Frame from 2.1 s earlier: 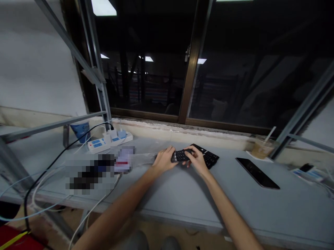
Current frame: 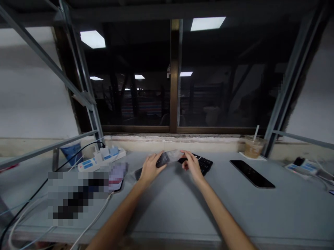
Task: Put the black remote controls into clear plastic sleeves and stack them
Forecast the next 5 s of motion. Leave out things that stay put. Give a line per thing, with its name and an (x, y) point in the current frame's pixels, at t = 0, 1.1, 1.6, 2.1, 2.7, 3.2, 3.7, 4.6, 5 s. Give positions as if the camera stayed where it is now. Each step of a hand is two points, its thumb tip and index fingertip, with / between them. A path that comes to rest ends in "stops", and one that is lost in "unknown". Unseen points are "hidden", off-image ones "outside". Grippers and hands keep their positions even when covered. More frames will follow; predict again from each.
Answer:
black remote control: (158, 162) (162, 183) (159, 183) (161, 176) (163, 169) (163, 167) stops
black remote control: (194, 167) (194, 167) (194, 167) (194, 167) (194, 167) (194, 167) (188, 166) (188, 167) (182, 162)
clear plastic sleeve: (158, 162) (162, 183) (160, 183) (162, 176) (164, 169) (166, 166) stops
clear plastic sleeve: hidden hidden (150, 160) (156, 161) (147, 169) (148, 168) (147, 171) (150, 167) (150, 168)
left hand: (166, 164)/(165, 152) (155, 165)/(153, 161) (149, 163)/(151, 162) (156, 159)/(160, 159) (164, 166)/(165, 165) (159, 166)/(164, 165) (164, 166)/(163, 166) (161, 165)/(163, 163) (160, 168)/(165, 162)
right hand: (184, 153)/(180, 153) (173, 175)/(171, 175) (169, 186)/(169, 180) unknown

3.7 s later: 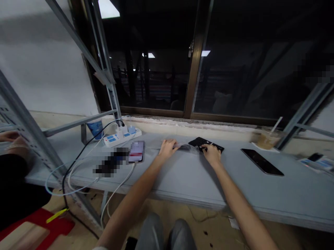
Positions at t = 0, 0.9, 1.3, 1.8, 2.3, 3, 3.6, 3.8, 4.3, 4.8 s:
black remote control: (202, 148) (202, 148) (197, 144) (197, 134) (198, 135) (196, 133) (197, 136) (199, 134) (202, 135) (199, 138)
right hand: (205, 149)/(202, 147) (202, 152)/(202, 145) (201, 149)/(199, 143) (199, 140)/(200, 135) (204, 139)/(203, 135) (206, 143)/(199, 134) (208, 144)/(198, 139) (208, 142)/(201, 138) (214, 135)/(215, 134) unknown

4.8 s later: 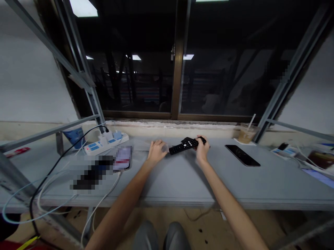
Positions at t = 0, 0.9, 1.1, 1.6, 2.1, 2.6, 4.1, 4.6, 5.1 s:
black remote control: (185, 139) (180, 145) (177, 147) (172, 151) (173, 144) (167, 149) (160, 154) (160, 160) (162, 158)
clear plastic sleeve: (151, 149) (149, 152) (150, 152) (151, 153) (160, 149) (163, 150) (162, 152) (165, 158) (168, 158)
left hand: (168, 149)/(166, 148) (171, 153)/(169, 150) (171, 153)/(169, 149) (175, 155)/(174, 148) (171, 152)/(167, 147) (175, 154)/(173, 146) (176, 151)/(176, 151) (180, 158)/(179, 158) (184, 167)/(182, 150)

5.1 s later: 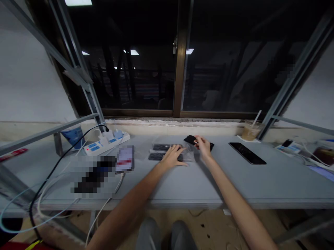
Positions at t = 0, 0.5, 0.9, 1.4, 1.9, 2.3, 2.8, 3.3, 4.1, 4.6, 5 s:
black remote control: (165, 157) (166, 154) (168, 150) stops
black remote control: (198, 144) (198, 144) (198, 144) (197, 143) (194, 143) (191, 144) (191, 143) (195, 141) (192, 142) (194, 141) (197, 133)
clear plastic sleeve: (171, 157) (172, 154) (172, 150) stops
clear plastic sleeve: hidden hidden hidden hidden hidden (147, 146) (152, 132) (154, 149) stops
left hand: (189, 167)/(186, 149) (178, 158)/(170, 144) (177, 152)/(170, 144) (153, 141)/(151, 140) (151, 145)/(152, 145) (150, 147)/(151, 148) (149, 140)/(150, 139) (164, 149)/(167, 144) (169, 152)/(170, 150) (162, 143)/(164, 143) (166, 146)/(166, 145)
right hand: (197, 137)/(194, 138) (196, 142)/(193, 141) (196, 145)/(192, 142) (199, 145)/(200, 144) (198, 147)/(199, 141) (195, 149)/(193, 144) (195, 149)/(194, 143) (196, 139)/(197, 137) (195, 139)/(194, 138) (194, 140)/(195, 136) (197, 138)/(195, 134)

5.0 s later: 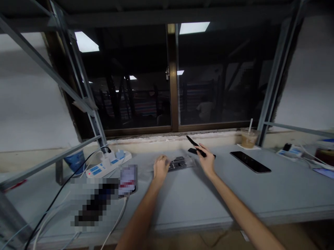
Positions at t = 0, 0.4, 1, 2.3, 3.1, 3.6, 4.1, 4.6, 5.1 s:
black remote control: (197, 146) (191, 144) (190, 145) (186, 159) (177, 165) (170, 168) (179, 160) (170, 166) (171, 170)
clear plastic sleeve: (158, 165) (159, 166) (157, 165) (158, 170) (158, 170) (161, 168) (170, 163) (171, 166) (175, 168)
left hand: (169, 162)/(169, 161) (167, 167)/(174, 159) (169, 163)/(173, 162) (178, 169)/(176, 167) (180, 167)/(178, 163) (181, 169)/(180, 163) (177, 165)/(174, 157) (182, 172)/(179, 162) (186, 173)/(184, 160)
right hand: (198, 151)/(195, 147) (200, 157)/(191, 154) (198, 148)/(198, 144) (199, 147)/(197, 150) (184, 159)/(180, 158) (181, 165)/(178, 159) (190, 152)/(188, 156) (185, 165)/(183, 161) (188, 161)/(185, 153)

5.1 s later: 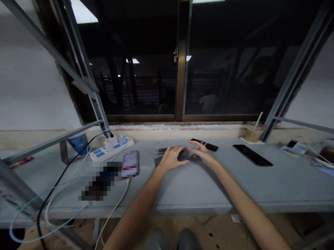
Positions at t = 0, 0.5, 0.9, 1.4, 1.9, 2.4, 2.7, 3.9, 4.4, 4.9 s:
clear plastic sleeve: hidden hidden hidden hidden hidden hidden (152, 151) (194, 159) (185, 153) (178, 152)
left hand: (187, 161)/(186, 148) (188, 168)/(188, 157) (184, 167)/(170, 149) (186, 162)/(174, 149) (179, 155)/(172, 146) (157, 152)/(156, 153) (152, 149)/(152, 149) (200, 173)/(196, 159) (184, 155)/(184, 154) (184, 155)/(183, 147)
right hand: (190, 150)/(187, 143) (202, 142)/(199, 141) (201, 143)/(199, 140) (198, 146)/(195, 143) (203, 148)/(202, 143) (206, 151)/(207, 147) (207, 151)/(208, 148) (202, 147)/(205, 148) (202, 148)/(204, 144) (202, 149)/(203, 143)

